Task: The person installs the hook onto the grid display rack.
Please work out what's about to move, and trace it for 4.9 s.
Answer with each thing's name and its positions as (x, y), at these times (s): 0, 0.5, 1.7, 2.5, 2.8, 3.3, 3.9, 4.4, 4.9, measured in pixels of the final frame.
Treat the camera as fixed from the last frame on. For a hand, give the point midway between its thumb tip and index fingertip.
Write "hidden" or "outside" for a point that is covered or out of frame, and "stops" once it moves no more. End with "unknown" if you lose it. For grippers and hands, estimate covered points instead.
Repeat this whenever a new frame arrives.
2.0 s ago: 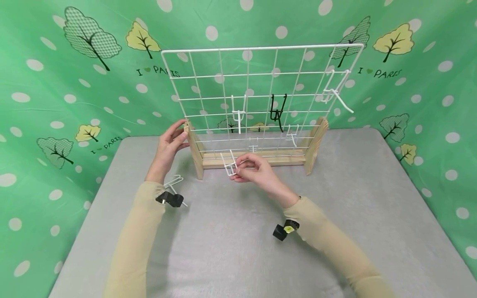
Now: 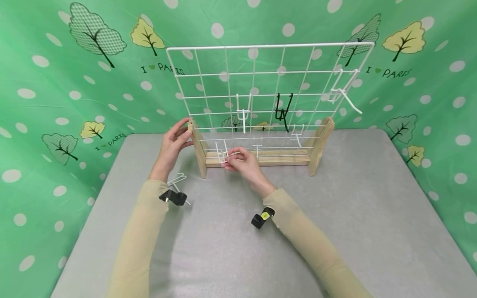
short white wire hook: (222, 152) (222, 146) (222, 139) stops
right hand: (224, 157) (224, 149) (224, 141) (224, 145) (223, 150) (222, 165) (217, 177) (201, 193) (191, 196)

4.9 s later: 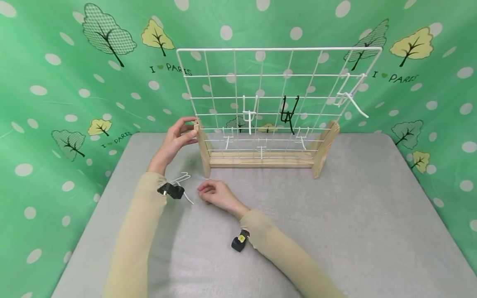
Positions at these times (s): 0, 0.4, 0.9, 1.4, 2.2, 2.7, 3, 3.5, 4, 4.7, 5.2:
long white wire hook: (180, 183) (180, 183) (180, 183) (179, 186) (177, 188) (181, 189) (185, 190) (187, 190) (192, 188) (200, 184) (211, 185)
right hand: (195, 195) (190, 196) (180, 199) (176, 202) (183, 199) (190, 197) (198, 194) (199, 192) (200, 184) (208, 180) (220, 181)

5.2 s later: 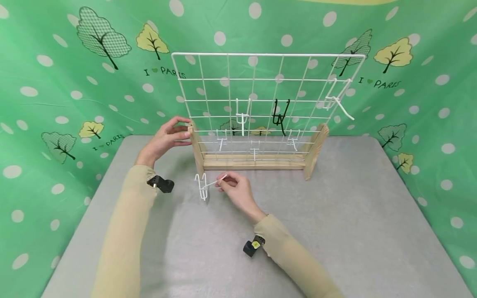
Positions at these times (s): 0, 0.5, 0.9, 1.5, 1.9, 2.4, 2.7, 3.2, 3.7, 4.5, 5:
long white wire hook: (205, 186) (212, 185) (217, 183) (222, 179) (222, 174) (221, 169) (220, 164) (215, 156) (212, 147) (204, 126) (199, 110)
right hand: (214, 182) (222, 181) (229, 178) (234, 174) (234, 169) (233, 163) (231, 157) (222, 146) (214, 131) (207, 109) (200, 91)

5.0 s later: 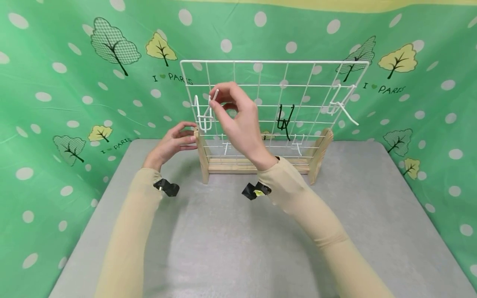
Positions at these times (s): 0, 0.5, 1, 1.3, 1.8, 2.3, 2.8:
long white wire hook: (205, 114) (200, 99) (201, 94) (198, 96) (197, 103) stops
right hand: (207, 96) (203, 81) (198, 81) (192, 90) (191, 115) (191, 120) (207, 150)

